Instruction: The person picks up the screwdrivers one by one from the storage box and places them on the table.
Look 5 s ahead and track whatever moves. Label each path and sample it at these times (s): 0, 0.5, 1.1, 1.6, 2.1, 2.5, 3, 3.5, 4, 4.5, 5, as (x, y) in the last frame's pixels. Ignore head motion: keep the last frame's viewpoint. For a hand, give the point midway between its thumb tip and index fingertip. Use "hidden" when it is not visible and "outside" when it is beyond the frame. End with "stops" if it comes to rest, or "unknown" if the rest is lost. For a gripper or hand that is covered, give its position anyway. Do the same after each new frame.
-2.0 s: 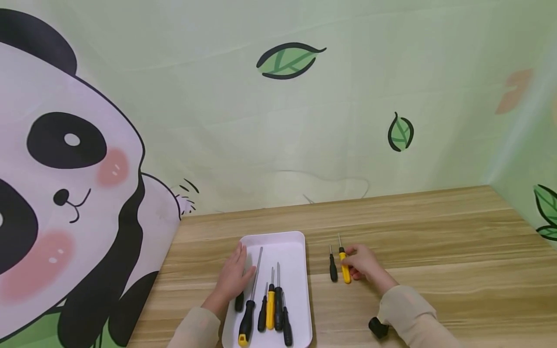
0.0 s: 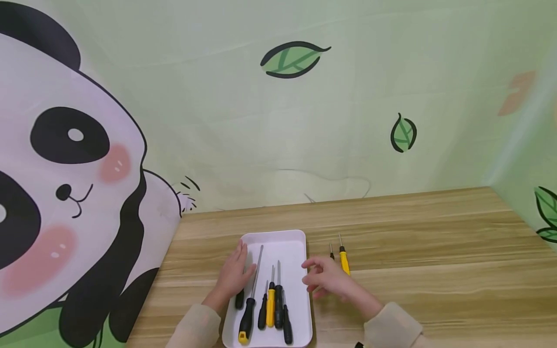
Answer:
small black screwdriver: (286, 321) (286, 321) (286, 321) (286, 321) (289, 340) (291, 330) (295, 317) (296, 294) (295, 288) (299, 282) (311, 277)
right hand: (297, 264) (287, 275) (277, 288) (274, 297) (276, 302) (278, 301) (281, 289) (286, 276) (286, 272) (291, 268) (302, 262)

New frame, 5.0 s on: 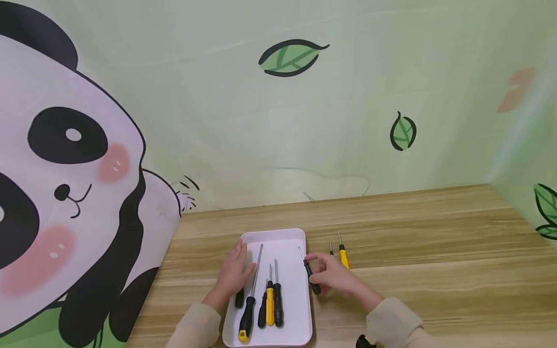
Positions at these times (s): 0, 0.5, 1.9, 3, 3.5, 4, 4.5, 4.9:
small black screwdriver: (311, 276) (323, 267) (350, 254) (355, 257) stops
right hand: (301, 261) (314, 253) (339, 242) (345, 244) stops

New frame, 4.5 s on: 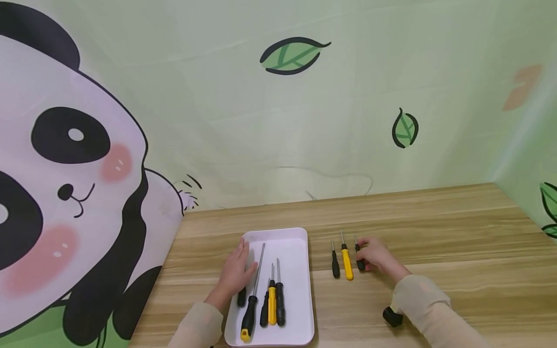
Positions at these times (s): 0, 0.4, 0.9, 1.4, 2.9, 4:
right hand: (347, 245) (347, 245) (349, 247) (350, 248) (339, 246) (313, 257)

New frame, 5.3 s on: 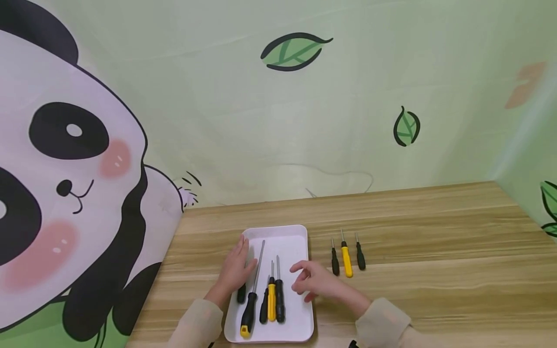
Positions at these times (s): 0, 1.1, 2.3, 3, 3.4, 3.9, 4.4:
thick-handled black screwdriver: (279, 291) (279, 291) (279, 291) (281, 291) (281, 285) (282, 278) (290, 270)
right hand: (287, 271) (275, 278) (272, 281) (273, 279) (273, 275) (276, 266) (283, 258)

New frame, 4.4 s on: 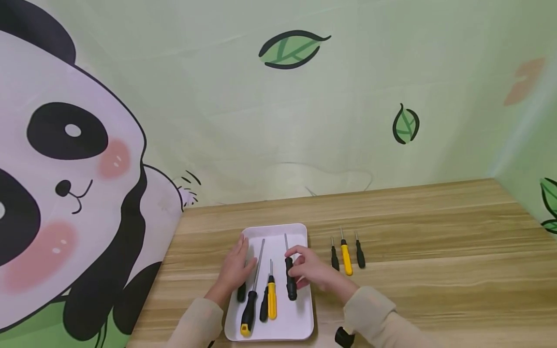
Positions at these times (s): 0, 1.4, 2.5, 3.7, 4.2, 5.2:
thick-handled black screwdriver: (290, 269) (310, 259) (334, 249) (358, 243) (366, 244) (368, 248)
right hand: (283, 257) (302, 249) (325, 238) (348, 233) (354, 234) (357, 238)

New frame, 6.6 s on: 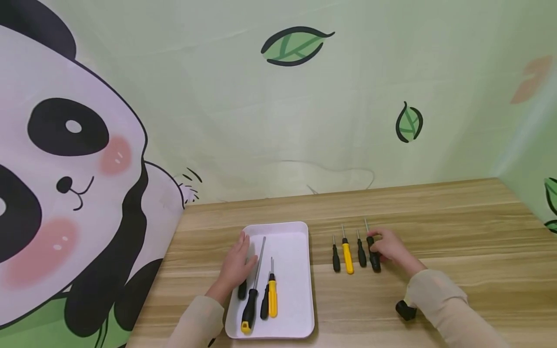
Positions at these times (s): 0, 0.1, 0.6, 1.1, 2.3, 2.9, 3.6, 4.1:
right hand: (359, 237) (360, 238) (361, 239) (362, 236) (339, 235) (328, 241) (314, 247) (305, 251)

